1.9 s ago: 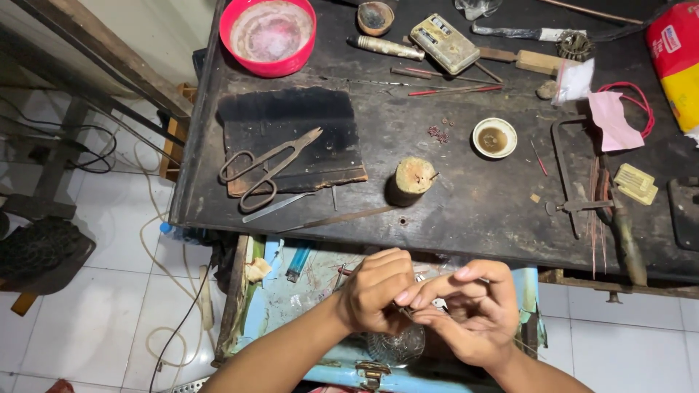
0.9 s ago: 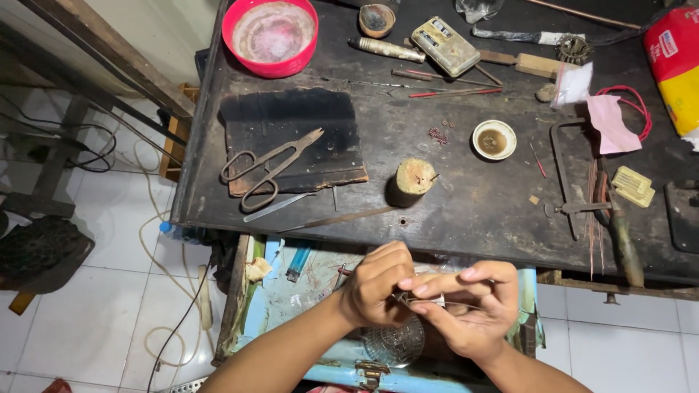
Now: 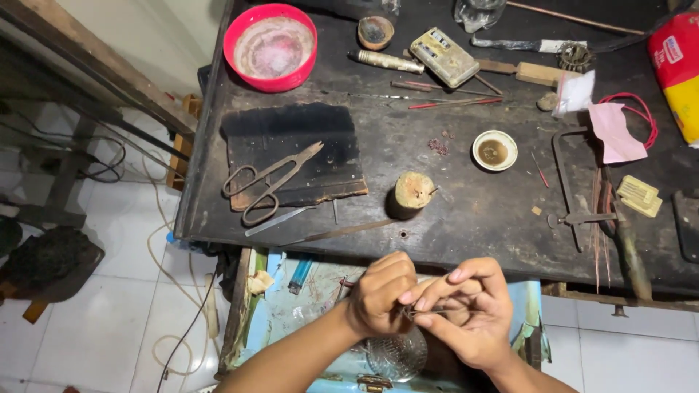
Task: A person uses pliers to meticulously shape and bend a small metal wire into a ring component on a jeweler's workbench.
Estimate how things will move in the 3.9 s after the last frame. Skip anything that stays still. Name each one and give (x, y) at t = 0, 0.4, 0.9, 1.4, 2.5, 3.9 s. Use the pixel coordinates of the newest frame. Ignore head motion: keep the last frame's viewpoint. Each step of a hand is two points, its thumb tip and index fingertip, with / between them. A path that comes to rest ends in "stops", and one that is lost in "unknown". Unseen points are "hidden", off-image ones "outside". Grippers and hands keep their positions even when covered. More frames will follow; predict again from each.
small red-handled pliers: (406, 312) (372, 226) (324, 225) stops
rusty metal shears: (272, 180) (272, 180) (272, 180) (280, 177) (434, 276) (427, 271)
thin metal wire piece: (423, 312) (451, 264) (480, 213) (479, 215) (482, 220) (464, 216)
left hand: (422, 312)/(407, 305) (373, 228)/(371, 225) (268, 198)/(265, 178) (264, 202)/(251, 175) (421, 312)/(424, 313) (405, 298)/(413, 304)
right hand: (419, 319)/(453, 284) (485, 244)/(517, 230) (485, 224)/(515, 212) (483, 229)/(519, 208) (486, 232)/(541, 209) (477, 233)/(518, 196)

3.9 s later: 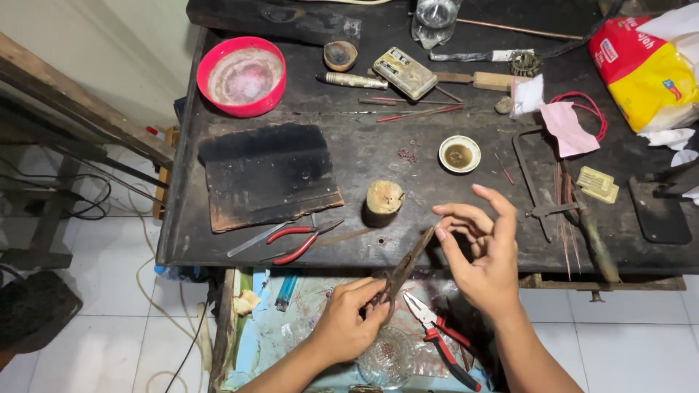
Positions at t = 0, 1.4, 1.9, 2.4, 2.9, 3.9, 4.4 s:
small red-handled pliers: (303, 238) (303, 238) (306, 242) (308, 213) (412, 261) (405, 263) (401, 271)
rusty metal shears: (402, 273) (253, 201) (242, 203) stops
thin metal wire piece: (429, 216) (441, 197) (425, 209) (425, 219) (424, 238) (418, 251) (414, 260)
left hand: (386, 303)/(394, 308) (250, 230)/(231, 216) (315, 259)/(310, 227) (311, 222)/(312, 207) (408, 277)/(419, 250) (397, 273)/(405, 248) (402, 274)/(405, 270)
right hand: (443, 231)/(475, 192) (455, 208)/(466, 183) (447, 220)/(451, 186) (438, 227)/(457, 186) (431, 240)/(452, 227) (424, 258)/(447, 262) (420, 268)/(449, 260)

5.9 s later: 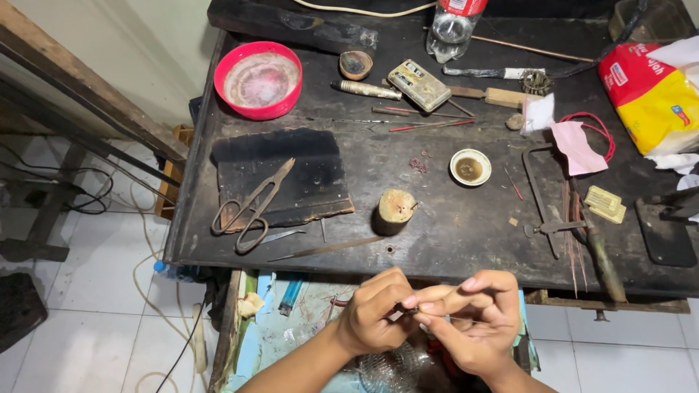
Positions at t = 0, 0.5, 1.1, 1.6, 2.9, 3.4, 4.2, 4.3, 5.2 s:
small red-handled pliers: (400, 310) (396, 315) (394, 322) (396, 326) (397, 311) (399, 317) (395, 313) (396, 313) (348, 245)
thin metal wire piece: hidden hidden hidden hidden (425, 297) (440, 287) (427, 286) (427, 286) (454, 231)
left hand: (422, 310)/(411, 307) (422, 317)/(410, 310) (420, 327)/(407, 320) (419, 330)/(407, 318) (415, 313)/(412, 310) (424, 328)/(433, 329) (416, 319)/(410, 320) (419, 316)/(409, 320) (264, 207)/(255, 194)
right hand: (424, 317)/(467, 295) (426, 329)/(469, 303) (423, 342)/(471, 305) (419, 337)/(466, 299) (436, 301)/(455, 283) (445, 291)/(442, 263) (431, 299)/(432, 264) (432, 297)/(434, 263) (458, 231)/(456, 219)

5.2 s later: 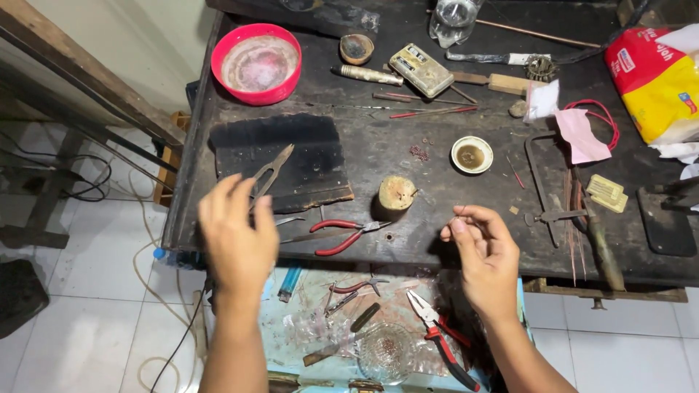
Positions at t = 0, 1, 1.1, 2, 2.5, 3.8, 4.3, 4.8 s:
small red-handled pliers: (347, 234) (347, 234) (347, 234) (347, 234) (347, 234) (354, 236) (334, 241) (354, 247)
rusty metal shears: (260, 183) (416, 259) (423, 271) (428, 267) (424, 266) (264, 188) stops
thin metal wire piece: (454, 222) (484, 214) (487, 214) (470, 218) (465, 224) hidden (384, 260) (411, 249)
left hand: (263, 196)/(254, 183) (418, 304)/(416, 282) (425, 312)/(426, 298) (412, 301)/(407, 306) (402, 292)/(400, 287) (355, 254)/(349, 225) (367, 245)/(370, 244) (372, 242)/(372, 229)
right hand: (459, 223)/(457, 210) (495, 219)/(521, 208) (498, 218)/(526, 209) (474, 222)/(507, 209) (473, 219)/(466, 222) (483, 206)/(472, 205) (399, 257)/(392, 259) (412, 248)/(420, 241)

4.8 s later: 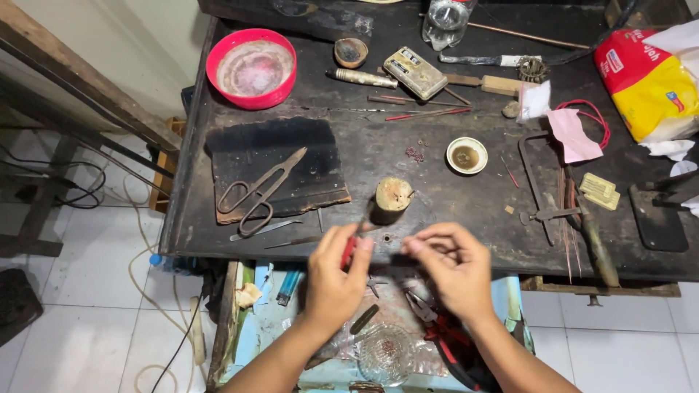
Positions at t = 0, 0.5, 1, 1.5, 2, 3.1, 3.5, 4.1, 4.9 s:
small red-handled pliers: (352, 246) (397, 259) (398, 261) (397, 261) (396, 268) (389, 281) (386, 297) stops
thin metal wire piece: (408, 247) (423, 242) (438, 250) (434, 250) (442, 263) (438, 278) (439, 290) (438, 303) (437, 313)
left hand: (370, 240)/(370, 228) (397, 268)/(400, 243) (397, 270)/(401, 244) (392, 269)/(400, 245) (401, 271)/(402, 259) (407, 276)/(393, 282) (417, 313)/(396, 301) stops
right hand: (410, 246)/(417, 239) (428, 246)/(435, 250) (428, 247)/(436, 254) (425, 250)/(436, 255) (420, 255)/(423, 256) (412, 276)/(415, 270) (413, 293)/(419, 294) (407, 301)/(412, 303) (405, 307)/(410, 307)

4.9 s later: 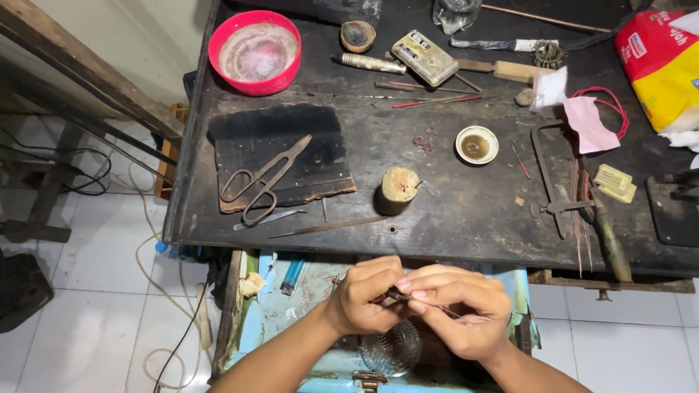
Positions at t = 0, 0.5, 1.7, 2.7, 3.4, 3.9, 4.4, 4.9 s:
small red-handled pliers: (390, 296) (390, 299) (389, 301) (388, 299) (391, 307) (386, 297) (348, 231) (348, 231)
thin metal wire piece: (443, 309) (444, 309) (448, 305) (447, 293) (435, 301) (420, 296) (442, 201) (458, 204)
left hand: (421, 304)/(401, 297) (423, 308)/(392, 303) (419, 310)/(416, 293) (423, 304)/(406, 297) (404, 297)/(399, 300) (398, 283)/(395, 290) (312, 192)/(306, 180) (262, 202)/(253, 183)
right hand: (411, 302)/(417, 302) (413, 307)/(419, 306) (426, 306)/(452, 277) (420, 293)/(455, 267) (416, 311)/(452, 270) (420, 307)/(429, 287) (461, 213)/(453, 203) (459, 212)/(452, 204)

